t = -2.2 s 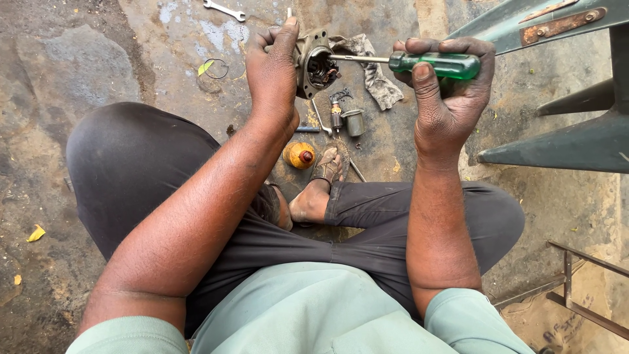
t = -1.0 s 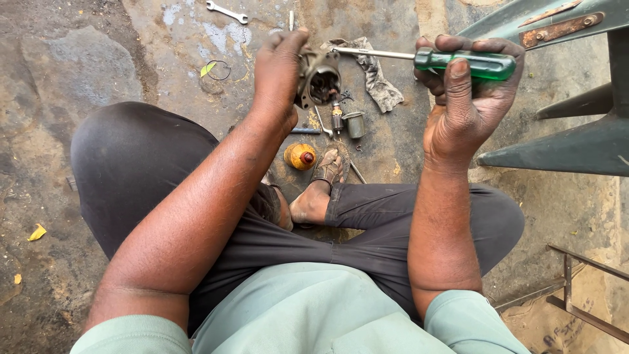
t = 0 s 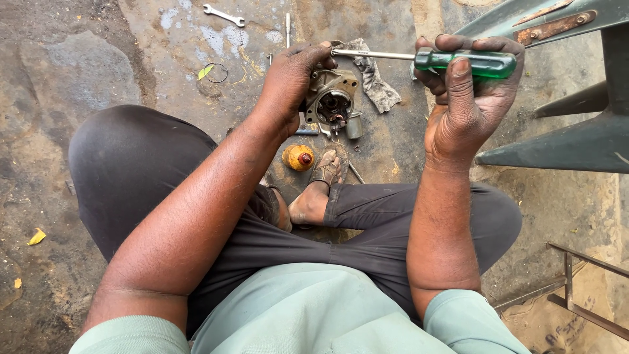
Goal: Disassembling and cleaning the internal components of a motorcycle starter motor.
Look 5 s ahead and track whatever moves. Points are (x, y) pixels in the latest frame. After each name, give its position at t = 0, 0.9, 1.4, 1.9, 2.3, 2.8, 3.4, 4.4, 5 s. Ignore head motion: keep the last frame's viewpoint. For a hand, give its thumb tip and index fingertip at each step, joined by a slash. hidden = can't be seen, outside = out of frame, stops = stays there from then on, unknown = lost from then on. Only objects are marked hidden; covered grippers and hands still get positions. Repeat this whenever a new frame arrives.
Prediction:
grey metal starter motor housing: (330, 97) (330, 97) (332, 89) (332, 93) (334, 94) (332, 92) (341, 124) (335, 111) (333, 115)
green-handled screwdriver: (430, 60) (439, 57) (443, 56) (443, 55) (448, 56) (449, 56) (396, 94) (395, 89) (380, 93)
small metal brush spring: (332, 49) (337, 47) (343, 46) (344, 46) (347, 47) (348, 47) (361, 82) (364, 78) (352, 85)
left hand: (325, 47)/(331, 62) (330, 54)/(337, 65) (320, 37)/(329, 49) (328, 42)/(339, 53) (333, 42)/(344, 55) (329, 42)/(341, 50) (355, 79)/(358, 88) (345, 75)/(342, 76) (348, 78)/(347, 83)
right hand: (458, 63)/(485, 47) (472, 62)/(497, 43) (479, 57)/(495, 42) (481, 56)/(495, 40) (485, 56)/(498, 41) (489, 57)/(502, 43) (364, 98)/(370, 82) (362, 87)/(372, 83) (351, 93)/(360, 85)

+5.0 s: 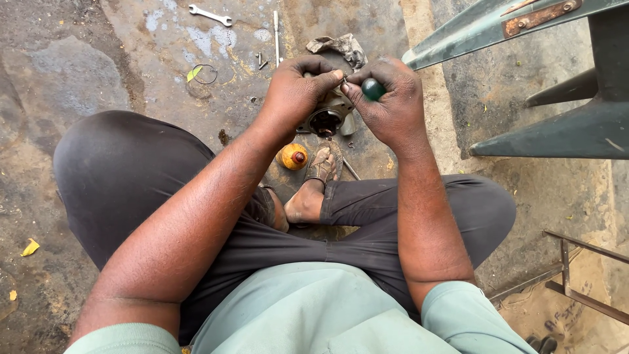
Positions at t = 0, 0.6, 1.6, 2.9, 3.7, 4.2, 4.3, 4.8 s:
grey metal starter motor housing: (326, 112) (328, 112) (337, 112) (311, 84) (318, 68) stops
green-handled screwdriver: (372, 88) (371, 83) (378, 88) (365, 99) (355, 91) (363, 85) stops
small metal brush spring: (344, 81) (343, 79) hidden (338, 92) hidden hidden hidden hidden
left hand: (340, 74)/(339, 79) (338, 77)/(335, 83) (349, 72)/(349, 79) (293, 31)/(303, 50) (316, 41)/(308, 55) (318, 43)/(309, 59) (313, 41)/(305, 58) (306, 38)/(301, 58)
right hand: (343, 89)/(352, 81) (346, 88)/(352, 73) (353, 87)/(358, 76) (343, 97)/(348, 90) (331, 88)/(338, 83) stops

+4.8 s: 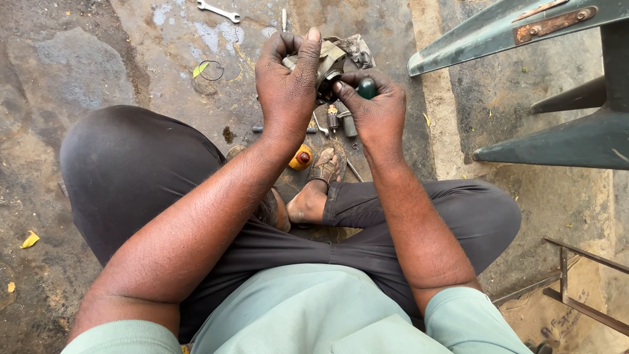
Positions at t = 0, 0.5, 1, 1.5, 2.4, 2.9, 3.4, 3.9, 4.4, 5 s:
grey metal starter motor housing: (325, 68) (326, 68) (324, 66) (329, 66) (326, 66) (326, 65) (328, 65) (332, 64) (338, 68) (335, 70)
left hand: (315, 35)/(308, 55) (311, 35)/(306, 56) (311, 37)/(307, 54) (317, 41)/(313, 52) (314, 38)/(309, 52) (315, 38)/(309, 53) (318, 40)/(311, 53) (325, 39)/(314, 49) (332, 41)/(324, 58) (323, 39)/(319, 58)
right hand: (337, 87)/(342, 81) (339, 87)/(347, 82) (338, 81)/(346, 79) (342, 78)/(350, 80) (337, 76)/(347, 77) (341, 82)/(347, 77) (341, 82)/(349, 76) (344, 84)/(353, 74) (348, 86)/(358, 78) (350, 88)/(358, 79)

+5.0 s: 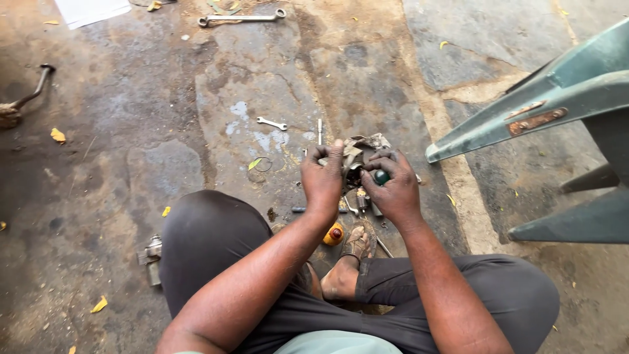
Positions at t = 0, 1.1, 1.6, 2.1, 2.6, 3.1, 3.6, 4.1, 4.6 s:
green-handled screwdriver: (380, 177) (379, 175) (457, 166) (421, 177) (405, 179) (403, 180) (407, 178) (409, 176) (412, 176)
left hand: (339, 143)/(338, 155) (324, 140)/(330, 150) (320, 136)/(319, 143) (344, 149)/(315, 138) (351, 153)/(317, 138) (352, 154)/(319, 138) (355, 157)/(322, 141) (359, 161)/(322, 140) (362, 175)/(309, 133)
right hand: (363, 175)/(369, 168) (355, 175)/(365, 169) (455, 162)/(464, 136) (432, 177)/(463, 173) (412, 182)/(441, 179) (409, 182)/(436, 178) (414, 180)/(442, 176) (418, 177)/(446, 174) (423, 175)/(450, 171)

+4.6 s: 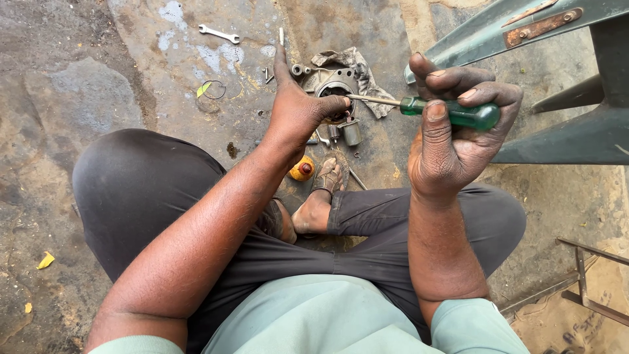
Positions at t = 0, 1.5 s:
green-handled screwdriver: (417, 106) (430, 108)
right hand: (432, 105)/(469, 100) (456, 103)/(496, 94)

